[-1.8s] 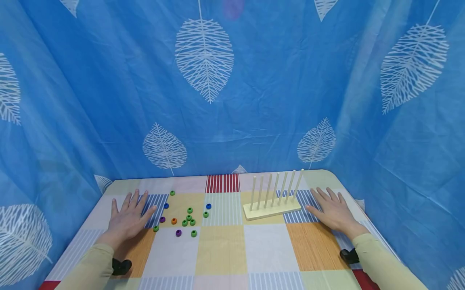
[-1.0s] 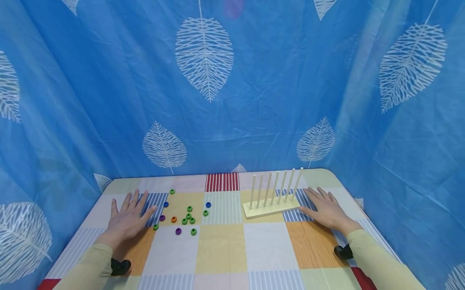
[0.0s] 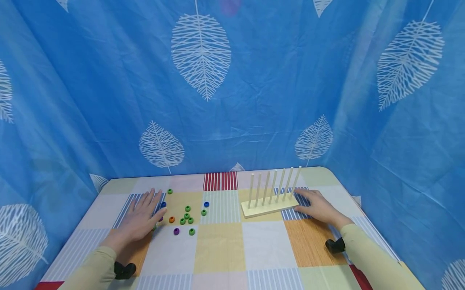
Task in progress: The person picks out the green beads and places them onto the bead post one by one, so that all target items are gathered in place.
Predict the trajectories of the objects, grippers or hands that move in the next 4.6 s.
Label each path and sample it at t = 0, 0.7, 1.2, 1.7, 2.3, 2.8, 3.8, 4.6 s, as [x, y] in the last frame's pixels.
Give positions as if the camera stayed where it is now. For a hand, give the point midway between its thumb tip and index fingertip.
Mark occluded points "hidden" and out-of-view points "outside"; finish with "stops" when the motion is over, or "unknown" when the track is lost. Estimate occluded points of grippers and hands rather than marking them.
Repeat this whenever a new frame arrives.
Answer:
left hand: [163, 202] [190, 217] [198, 225] [197, 224] [194, 223] [185, 221] [191, 230] [192, 234]

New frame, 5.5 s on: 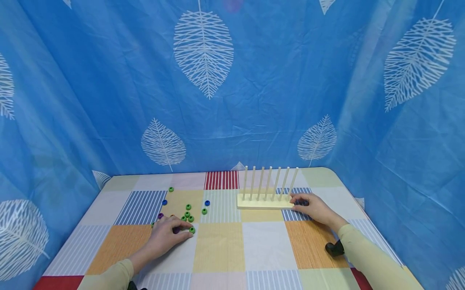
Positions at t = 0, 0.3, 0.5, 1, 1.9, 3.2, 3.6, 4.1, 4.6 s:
green bead: [193, 230] [193, 230] [192, 230] [191, 230] [193, 210] [229, 185] [240, 178] [260, 169] [276, 165]
left hand: [193, 232] [194, 232] [193, 232] [193, 231] [195, 212] [231, 186] [242, 180] [262, 172] [280, 167]

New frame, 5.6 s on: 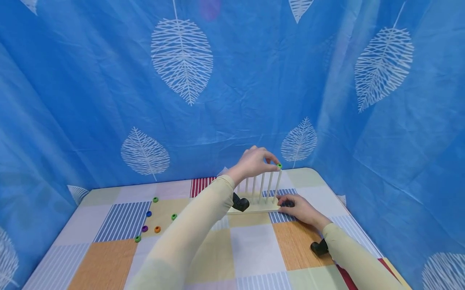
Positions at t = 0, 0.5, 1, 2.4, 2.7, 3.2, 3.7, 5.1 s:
green bead: [279, 166] [281, 167] [281, 169] [273, 202] stops
left hand: [281, 168] [283, 168] [283, 170] [273, 161] [259, 162] [237, 168] [219, 175] [159, 187]

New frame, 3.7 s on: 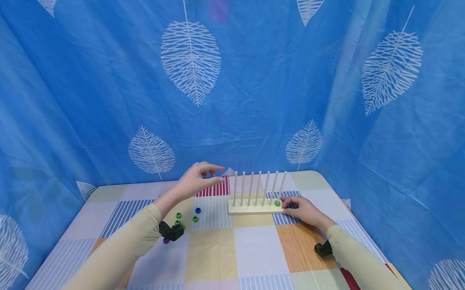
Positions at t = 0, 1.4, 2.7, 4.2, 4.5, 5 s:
left hand: [225, 175] [165, 185] [152, 194] [162, 198] stops

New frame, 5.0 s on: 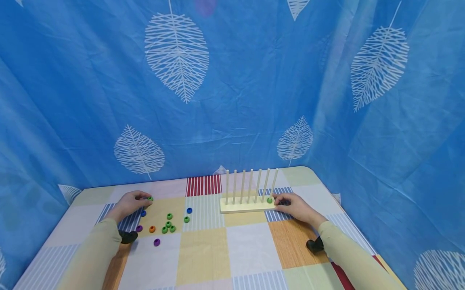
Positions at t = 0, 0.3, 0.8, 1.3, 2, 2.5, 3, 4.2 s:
green bead: [151, 199] [150, 198] [150, 198] [151, 198] [156, 189] [171, 186] [186, 182] [226, 178]
left hand: [150, 201] [151, 200] [150, 201] [150, 201] [157, 192] [172, 188] [187, 184] [228, 182]

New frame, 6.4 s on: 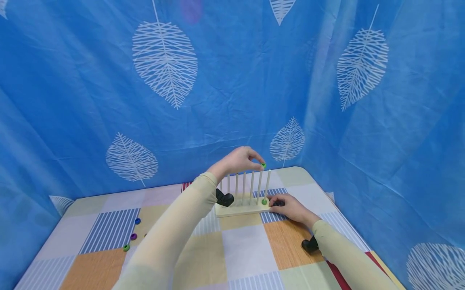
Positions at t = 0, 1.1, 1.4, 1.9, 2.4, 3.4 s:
green bead: [264, 166] [269, 168] [271, 170] [271, 171] [264, 199] [264, 199]
left hand: [266, 168] [272, 170] [273, 172] [273, 172] [271, 170] [243, 170]

